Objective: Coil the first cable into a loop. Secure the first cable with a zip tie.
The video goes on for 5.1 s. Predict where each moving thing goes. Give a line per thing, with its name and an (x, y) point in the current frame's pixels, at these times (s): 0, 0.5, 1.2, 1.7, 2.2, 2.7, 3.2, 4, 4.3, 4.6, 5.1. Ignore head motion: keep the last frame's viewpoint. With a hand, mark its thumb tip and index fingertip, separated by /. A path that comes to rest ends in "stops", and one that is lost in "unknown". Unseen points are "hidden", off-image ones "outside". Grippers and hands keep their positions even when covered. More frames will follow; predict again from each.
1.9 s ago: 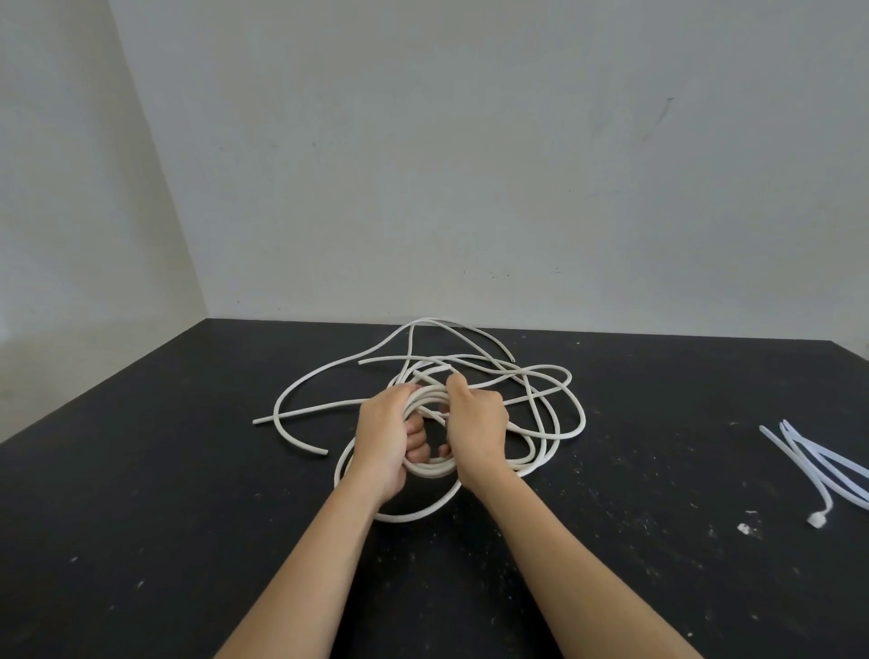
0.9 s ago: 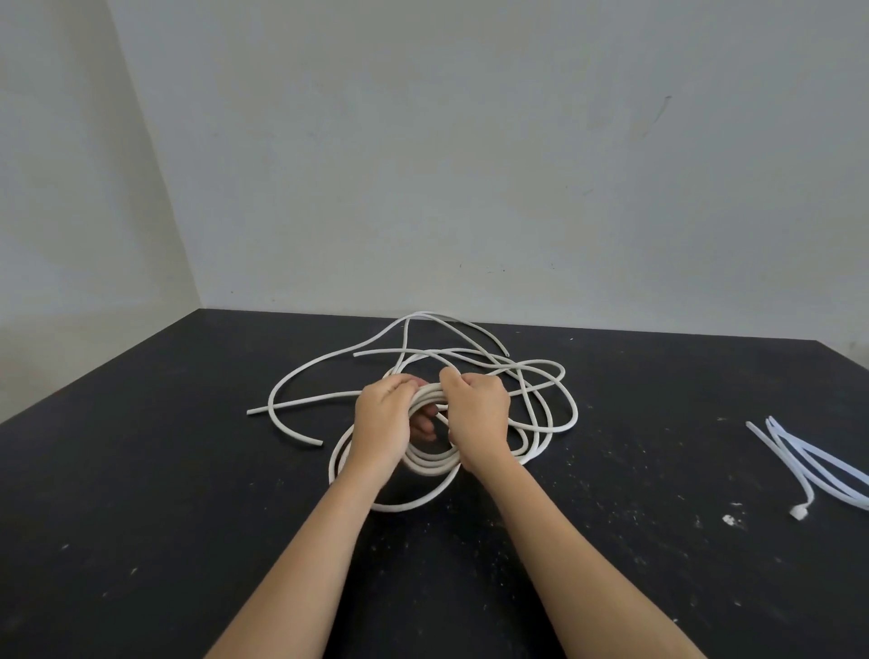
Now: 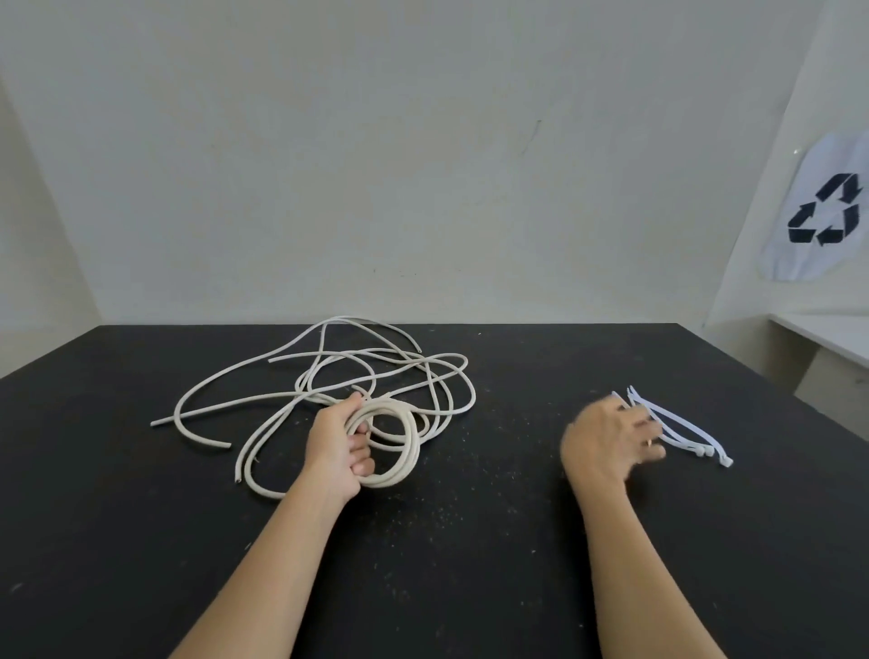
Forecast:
white cable: (383, 442) (375, 448) (308, 426) (329, 426) (331, 428) (333, 430) (355, 427) (346, 428) (350, 433) (343, 424) (340, 427)
white zip tie: (625, 406) (581, 406) (347, 416) (307, 398) (301, 393) (296, 393) (347, 369) (346, 378) (342, 378) (339, 371) (336, 374)
left hand: (362, 394)/(363, 427) (354, 409)/(360, 432) (275, 385)/(297, 414) (305, 378)/(322, 415) (305, 388)/(318, 415) (305, 391)/(307, 412) (349, 382)/(345, 366) (349, 380)/(362, 397) (340, 367)/(353, 400) (325, 360)/(312, 407) (329, 359)/(332, 395)
right hand: (588, 428)/(616, 417) (609, 438)/(617, 430) (401, 403)/(400, 406) (364, 379)/(348, 385) (336, 404)/(328, 395) (344, 400)/(335, 390) (362, 373)/(358, 359) (368, 369)/(352, 363) (356, 377)/(342, 368) (355, 374)/(353, 358) (348, 379)/(348, 363)

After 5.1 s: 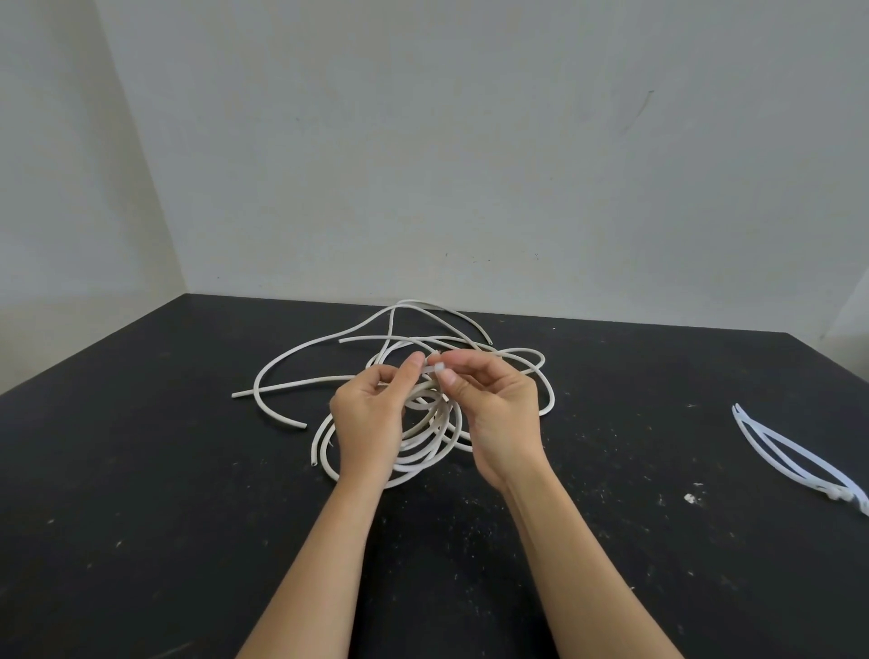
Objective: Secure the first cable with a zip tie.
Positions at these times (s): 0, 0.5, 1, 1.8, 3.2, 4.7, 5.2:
white cable: (424, 424) (421, 427) (426, 428) (430, 427) (426, 418) (432, 405) (531, 376)
white zip tie: (429, 370) (424, 374) (427, 376) (442, 369) (439, 383) (380, 346) (484, 325)
left hand: (417, 351)/(417, 389) (412, 355)/(426, 375) (419, 357)/(435, 383) (435, 363)/(437, 384) (439, 383)/(452, 365) (400, 371)/(407, 386) (497, 344)/(504, 357)
right hand: (436, 374)/(438, 358) (422, 379)/(423, 367) (424, 371)/(419, 376) (441, 375)/(442, 385) (445, 375)/(450, 395) (446, 394)/(441, 401) (537, 365)/(534, 368)

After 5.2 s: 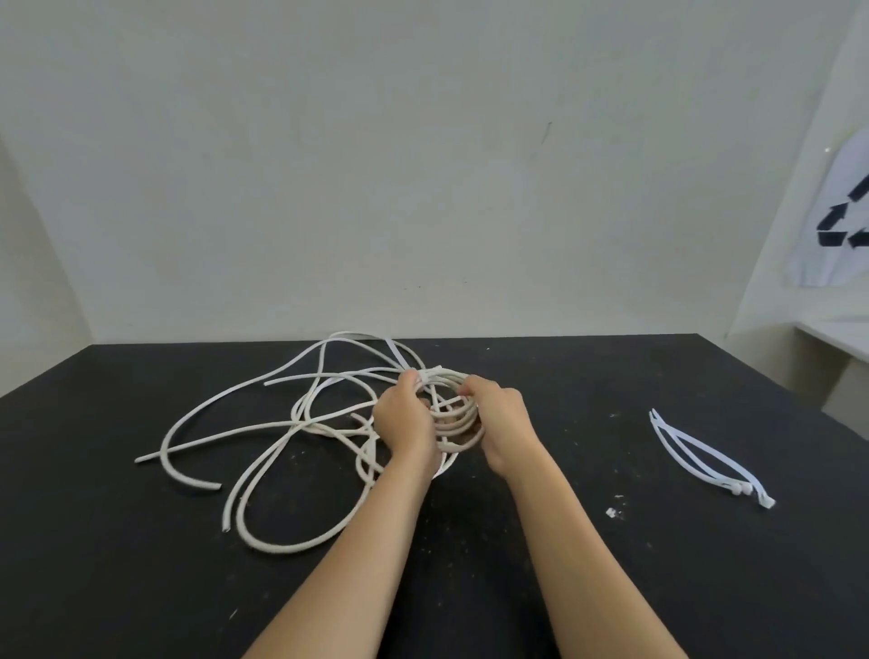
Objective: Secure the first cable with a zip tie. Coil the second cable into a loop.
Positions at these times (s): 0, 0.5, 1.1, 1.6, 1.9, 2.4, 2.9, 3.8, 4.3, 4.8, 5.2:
white cable: (448, 410) (567, 351) (593, 363) stops
white zip tie: (403, 360) (544, 336) (565, 345) stops
white cable: (333, 428) (333, 428) (333, 428) (333, 428) (279, 447) (166, 452) (216, 420) (286, 476) (190, 441) (256, 349) (241, 310)
left hand: (419, 378)/(426, 391) (544, 341)/(544, 342) (583, 342)/(568, 353) (430, 384)/(425, 375) (269, 457)/(252, 460) (250, 375)/(262, 388) (239, 415)/(242, 414) (256, 459)/(260, 460) (298, 373)/(300, 389) (131, 237)/(146, 247) (282, 343)/(273, 330)
right hand: (458, 395)/(455, 398) (587, 347)/(574, 345) (614, 345)/(629, 355) (463, 379)/(450, 380) (360, 479)/(383, 471) (365, 429)/(383, 380) (413, 318)/(394, 308) (466, 395)/(472, 372) (362, 387)/(358, 391) (446, 302)/(455, 325) (387, 137)/(372, 137)

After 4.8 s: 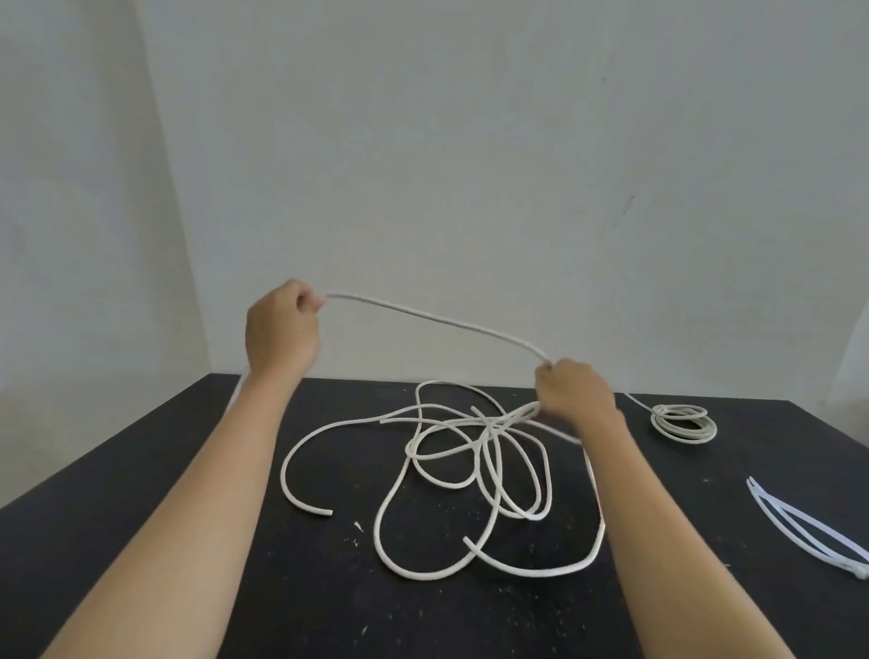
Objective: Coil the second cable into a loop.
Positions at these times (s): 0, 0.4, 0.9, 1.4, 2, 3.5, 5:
white cable: (475, 394) (493, 369) (469, 430) (474, 385) (469, 404) (487, 427) (482, 470)
left hand: (303, 293)/(311, 301) (413, 385)/(399, 373) (360, 332)/(375, 338) (349, 369)/(357, 382) (334, 379)/(343, 391) (394, 449)/(408, 462) (377, 395)/(372, 412)
right hand: (547, 357)/(551, 378) (523, 223)/(510, 223) (518, 454)/(522, 466) (526, 302)/(521, 312) (546, 380)/(546, 349) (480, 406)/(491, 406) (433, 447)/(437, 461)

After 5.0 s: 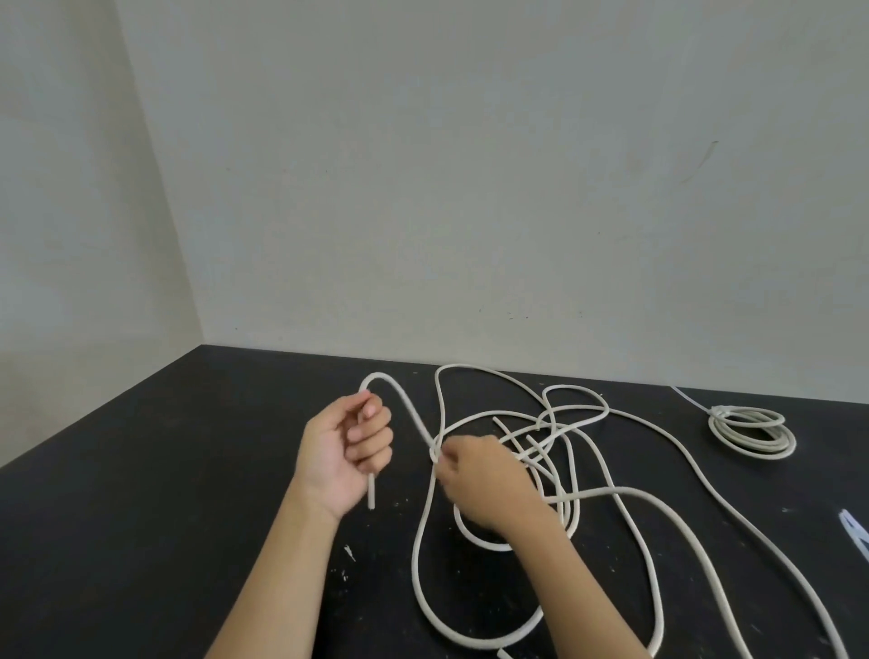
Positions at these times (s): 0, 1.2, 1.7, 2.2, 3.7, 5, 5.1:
white cable: (502, 476) (472, 440) (442, 463) (464, 481) (478, 459) (479, 437) (473, 435)
left hand: (376, 394)/(368, 417) (424, 445)/(423, 489) (418, 405)/(418, 445) (438, 458)/(458, 470) (461, 417)/(475, 427) (406, 419)/(483, 420) (370, 446)/(482, 413)
right hand: (444, 457)/(449, 475) (458, 406)/(473, 438) (460, 405)/(435, 437) (475, 419)/(482, 448) (504, 404)/(516, 414) (524, 373)/(530, 393) (524, 376)/(529, 394)

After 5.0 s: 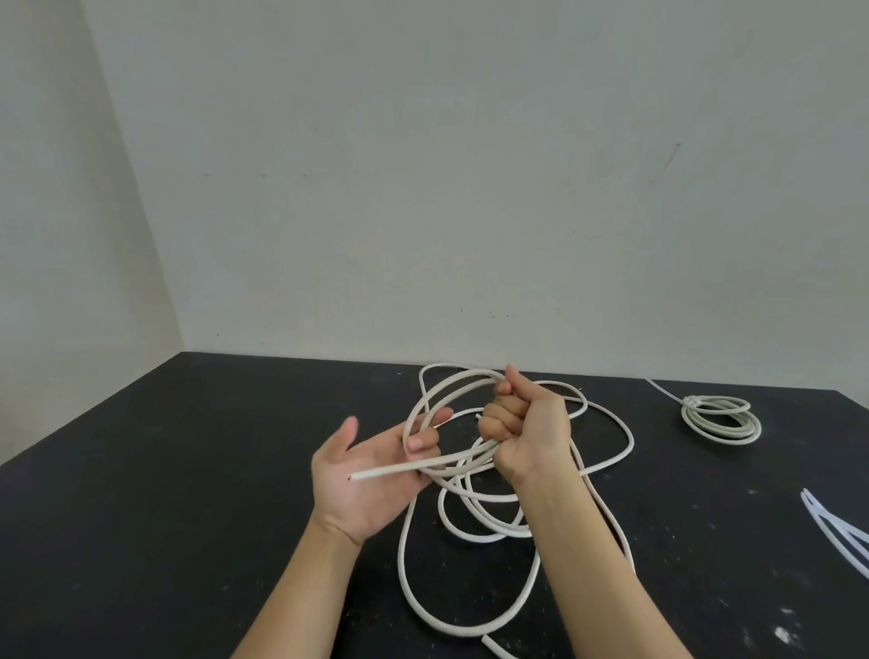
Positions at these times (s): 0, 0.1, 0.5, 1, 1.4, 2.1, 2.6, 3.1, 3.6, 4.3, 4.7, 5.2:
white cable: (459, 432) (453, 431) (439, 443) (445, 460) (423, 470) (340, 441) (439, 460) (360, 420) (398, 461) (396, 440) (411, 440) (412, 439)
left hand: (387, 416)/(463, 416) (352, 444)/(462, 408) (408, 410)/(421, 422) (401, 387)/(395, 433) (406, 398)/(393, 428) (305, 382)/(301, 411) (416, 377)/(411, 436) (310, 377)/(311, 417) (389, 412)/(339, 449) (366, 386)/(345, 427) (373, 383)/(355, 427) (382, 381)/(395, 410)
right hand: (502, 369)/(507, 388) (503, 372)/(506, 389) (473, 410)/(477, 428) (451, 386)/(413, 437) (434, 398)/(415, 447) (431, 471)/(445, 488) (446, 380)/(441, 408) (515, 436)/(517, 434) (428, 450)/(487, 456) (475, 410)/(462, 423) (409, 401)/(421, 417) (452, 380)/(448, 419)

